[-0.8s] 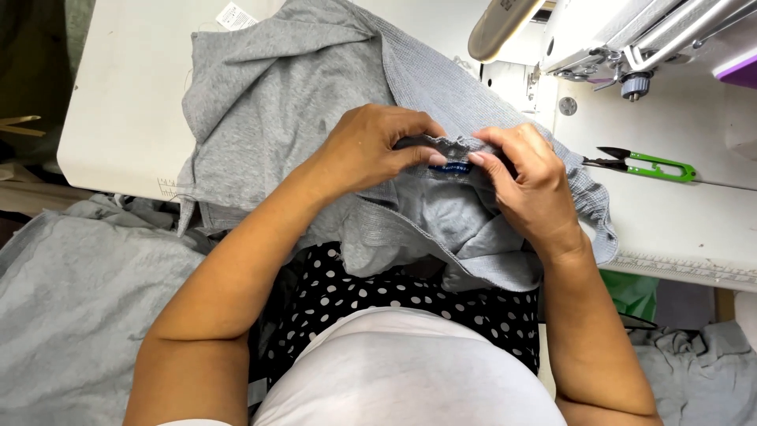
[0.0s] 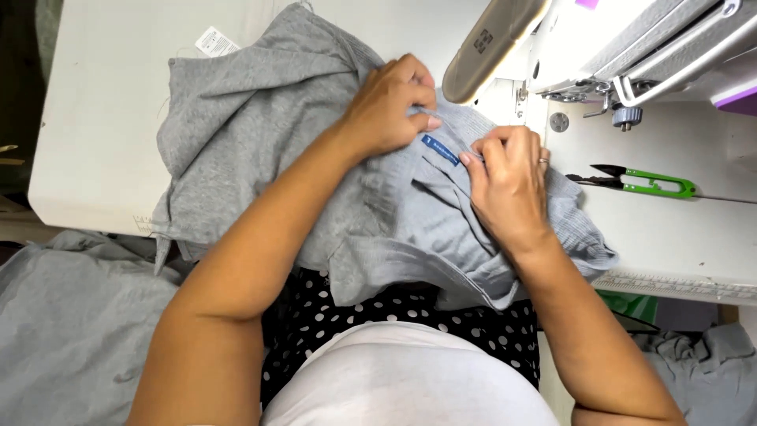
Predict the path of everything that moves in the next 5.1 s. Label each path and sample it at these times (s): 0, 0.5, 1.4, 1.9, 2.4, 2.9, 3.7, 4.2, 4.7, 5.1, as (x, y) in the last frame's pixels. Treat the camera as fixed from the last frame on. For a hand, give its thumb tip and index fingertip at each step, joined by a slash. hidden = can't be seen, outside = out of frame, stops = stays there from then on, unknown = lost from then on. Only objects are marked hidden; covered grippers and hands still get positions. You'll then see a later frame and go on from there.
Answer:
gray shorts with ribbed waistband: (367, 178) (385, 185) (409, 198) (405, 196) (408, 191) (404, 204) (405, 203) (408, 197) stops
left hand: (437, 124)/(430, 115) (480, 163)/(466, 159) (489, 143)/(477, 139) (482, 152)/(474, 151) (493, 144)/(478, 144) (474, 172)/(466, 173) (486, 163)/(471, 162) (491, 157)/(475, 155) stops
right hand: (463, 153)/(480, 154) (513, 185)/(524, 180) (521, 155)/(532, 155) (511, 160)/(526, 157) (516, 150)/(531, 152) (525, 186)/(530, 191) (521, 171)/(530, 176) (517, 162)/(534, 172) (526, 163)/(541, 175) (526, 160)/(540, 173)

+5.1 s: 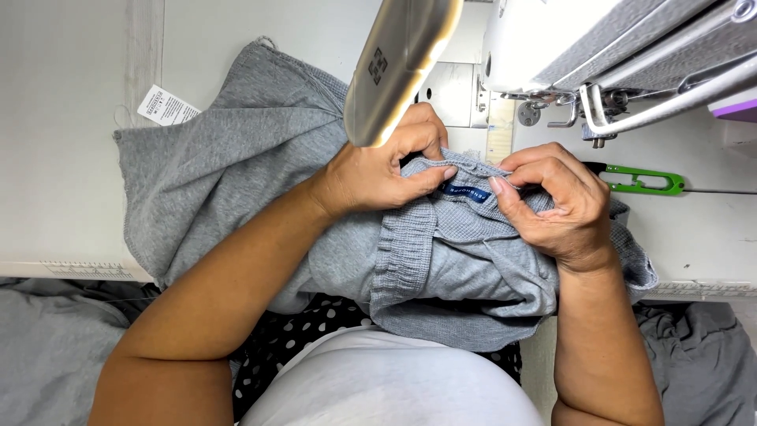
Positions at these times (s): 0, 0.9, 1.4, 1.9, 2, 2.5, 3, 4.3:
gray shorts with ribbed waistband: (364, 220) (365, 223) (362, 226) (363, 231) (363, 231) (367, 218) (368, 230) (301, 174)
left hand: (451, 170)/(434, 167) (453, 165)/(428, 167) (436, 176)/(412, 182) (437, 204)/(420, 196) (443, 180)/(423, 183) (447, 162)/(426, 160) (447, 180)/(428, 189) (389, 66)/(390, 59)
right hand: (494, 172)/(509, 185) (496, 168)/(511, 182) (501, 179)/(513, 192) (504, 200)/(510, 207) (508, 187)/(516, 195) (498, 164)/(520, 172) (504, 183)/(522, 195) (407, 139)/(401, 114)

